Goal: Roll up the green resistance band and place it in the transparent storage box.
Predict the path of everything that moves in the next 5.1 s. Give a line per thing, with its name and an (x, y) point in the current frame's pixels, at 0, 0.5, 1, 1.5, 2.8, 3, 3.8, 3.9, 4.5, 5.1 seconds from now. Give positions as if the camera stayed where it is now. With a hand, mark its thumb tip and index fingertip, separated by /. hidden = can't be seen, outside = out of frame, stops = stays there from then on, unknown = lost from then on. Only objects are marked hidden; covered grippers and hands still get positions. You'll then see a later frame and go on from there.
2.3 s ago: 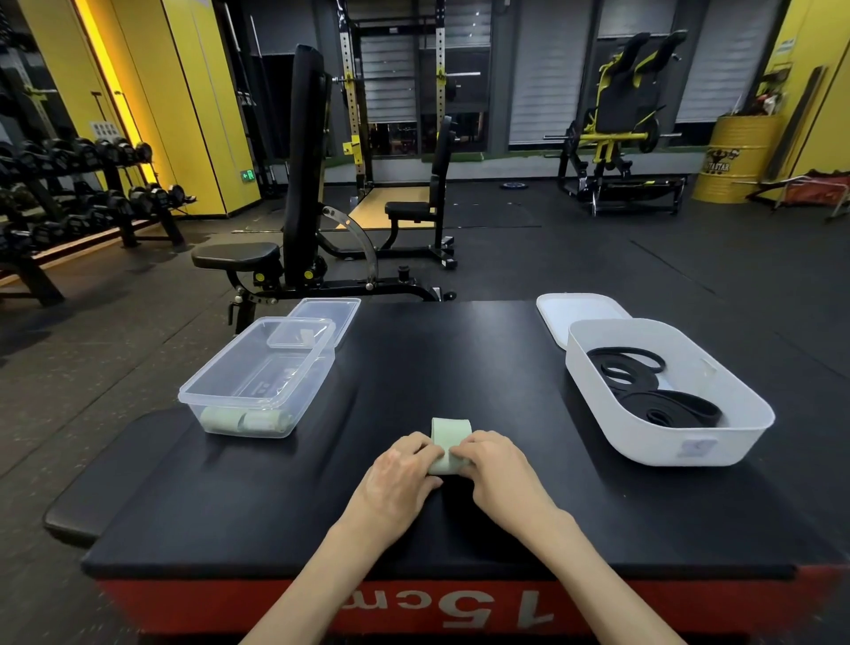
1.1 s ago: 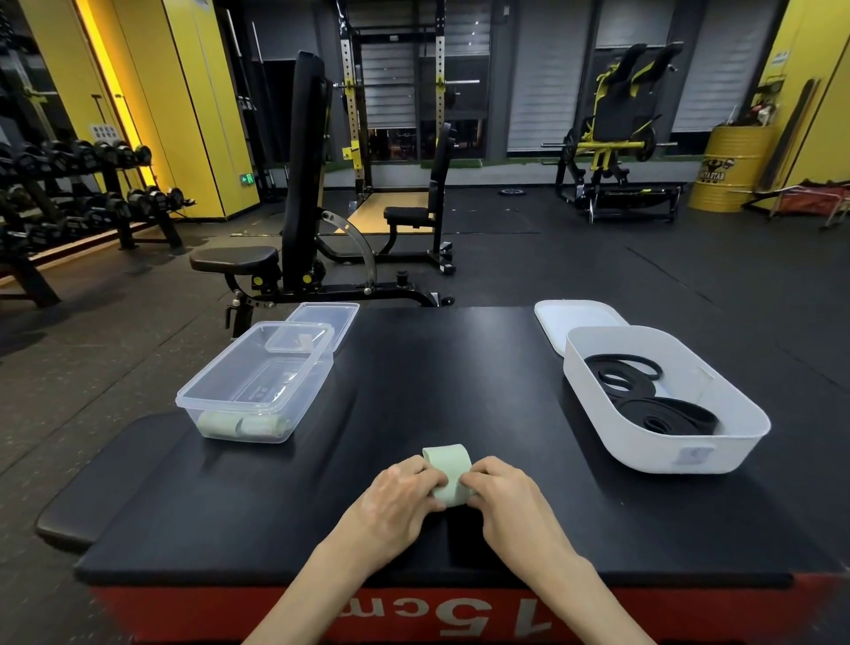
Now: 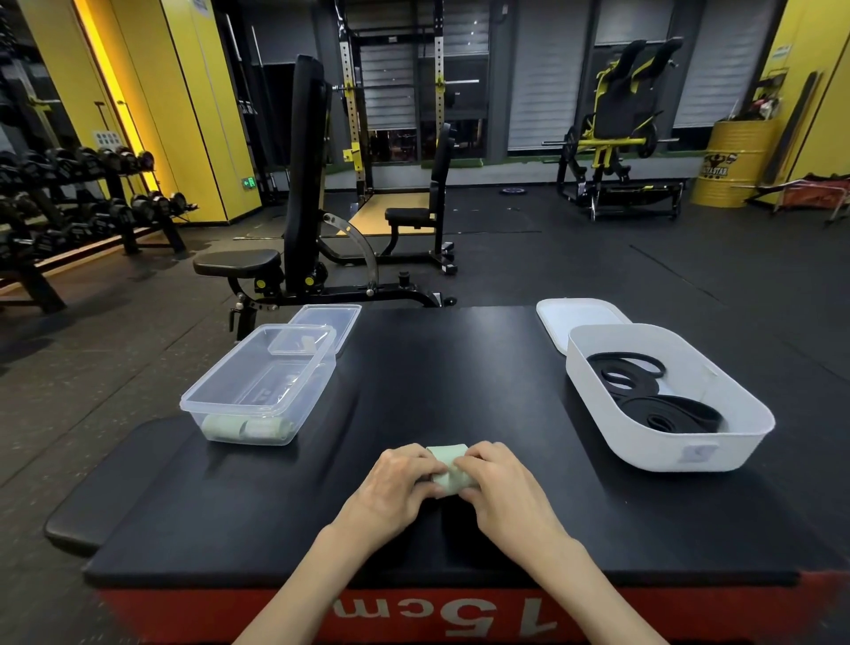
light green resistance band: (448, 469) (449, 465) (448, 465) (449, 476) (451, 465) (449, 464) (449, 462) (447, 463) (425, 454) (331, 380)
left hand: (440, 483)/(446, 475) (443, 477)/(447, 466) (444, 473)/(446, 459) (442, 484)/(445, 461) (436, 462)/(435, 451) (434, 457)/(434, 449) (445, 467)/(440, 443) (444, 468)/(439, 444) (428, 465)/(438, 440) (331, 387)/(341, 379)
right hand: (464, 481)/(452, 465) (466, 474)/(456, 480) (465, 470)/(449, 465) (475, 477)/(447, 470) (462, 471)/(450, 456) (460, 462)/(447, 455) (453, 470)/(454, 455) (451, 473)/(452, 458) (432, 466)/(428, 446) (381, 403)/(391, 394)

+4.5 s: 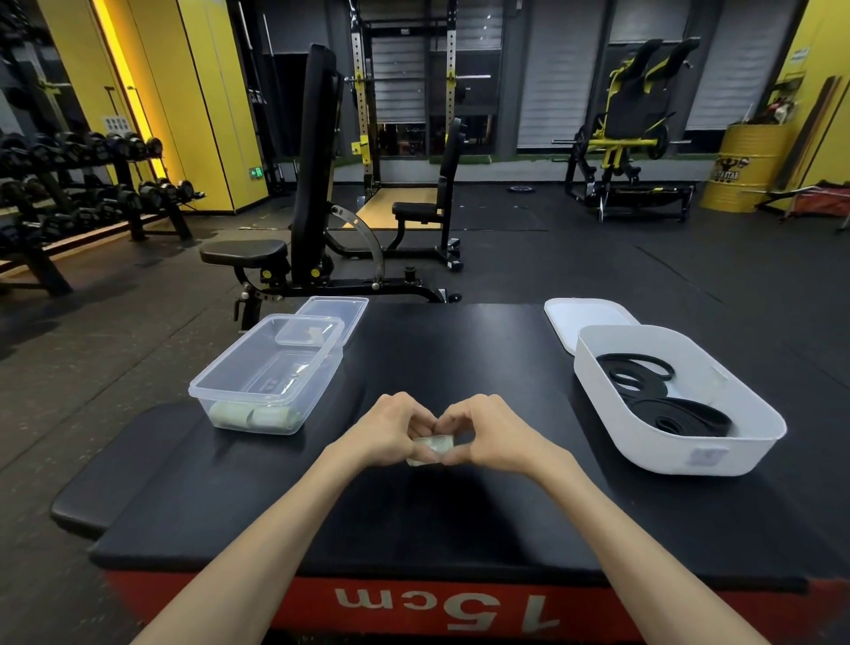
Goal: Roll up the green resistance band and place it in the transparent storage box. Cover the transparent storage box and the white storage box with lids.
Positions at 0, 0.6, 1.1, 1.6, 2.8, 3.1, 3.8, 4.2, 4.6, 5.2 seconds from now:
light green resistance band: (433, 448) (342, 371) (285, 380) (291, 402) (277, 401) stops
transparent box lid: (324, 322) (324, 322) (324, 322) (324, 322) (324, 322) (324, 322) (330, 326) (329, 313) (304, 309) (293, 376)
left hand: (435, 459)/(445, 435) (340, 378)/(350, 370) (272, 385)/(286, 374) (276, 401)/(292, 393) (297, 338)/(297, 344) (289, 300)/(294, 307) (289, 319)/(292, 321) (289, 309)/(288, 305) (274, 300)/(269, 297) (239, 332)/(248, 328)
right hand: (439, 461)/(435, 440) (389, 396)/(398, 388) (352, 403)/(362, 381) (352, 403)/(360, 381) (358, 382)/(363, 388) (364, 320)/(362, 331) (358, 326)/(359, 321) (358, 313)/(355, 309) (354, 297)/(347, 302) (353, 352)/(339, 350)

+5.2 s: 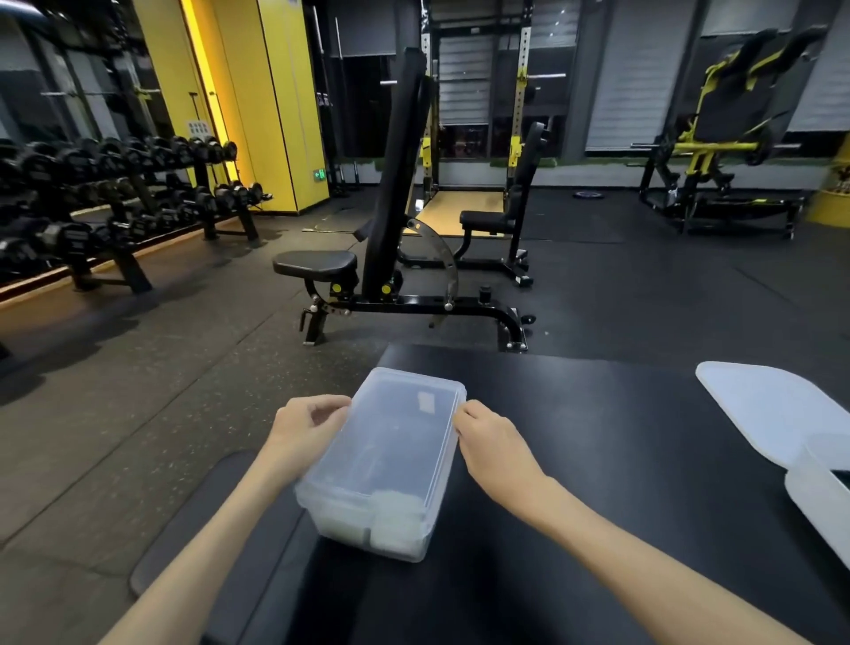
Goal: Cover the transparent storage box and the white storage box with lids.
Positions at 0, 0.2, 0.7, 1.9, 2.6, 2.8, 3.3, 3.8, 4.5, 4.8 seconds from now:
transparent box lid: (386, 438) (388, 441) (393, 445) (375, 451) (422, 401) stops
white box lid: (784, 414) (784, 414) (784, 414) (784, 414) (784, 414) (784, 414) (784, 414) (778, 411) (816, 364) outside
left hand: (349, 410)/(360, 406) (359, 416)/(362, 401) (388, 416)/(380, 428) (396, 412)/(400, 417) (641, 389)/(627, 394) (712, 383)/(696, 388) (759, 401)/(758, 411) (726, 410)/(734, 399) (776, 381)/(772, 369) (822, 405)/(826, 391)
right hand: (484, 441)/(472, 444) (482, 439)/(466, 439) (403, 421)/(421, 406) (455, 417)/(457, 428) (729, 407)/(726, 416) (809, 401)/(804, 413) outside outside outside outside

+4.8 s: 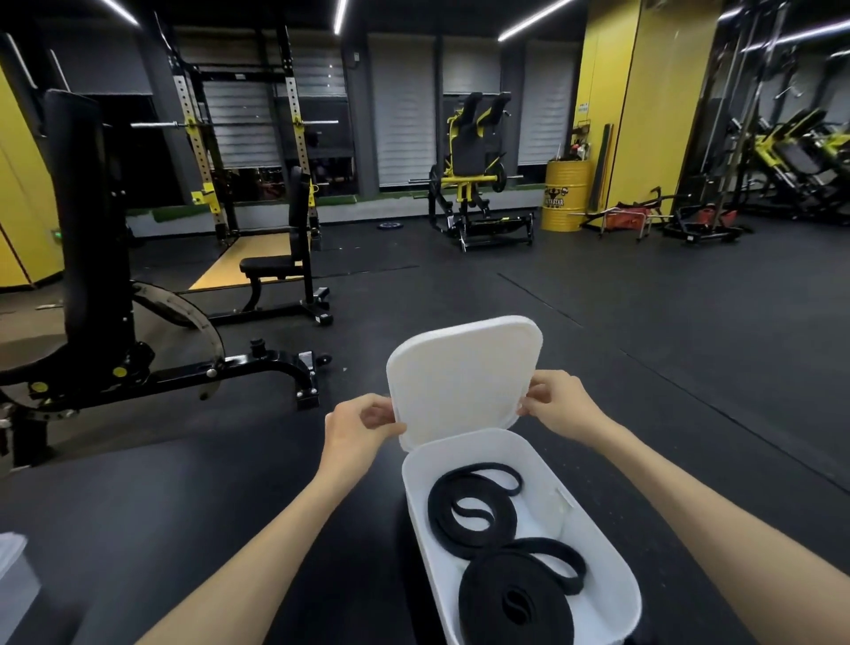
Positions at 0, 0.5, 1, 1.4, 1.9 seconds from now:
white box lid: (465, 382) (514, 515) (522, 535) (515, 536) (513, 543)
left hand: (406, 429)/(402, 416) (397, 513)/(421, 501) (435, 500)/(453, 489) (497, 486)/(455, 445) (484, 499)/(452, 486)
right hand: (532, 404)/(512, 403) (547, 463)/(573, 495) (571, 488)/(538, 477) (502, 471)/(506, 483) (501, 481)/(493, 469)

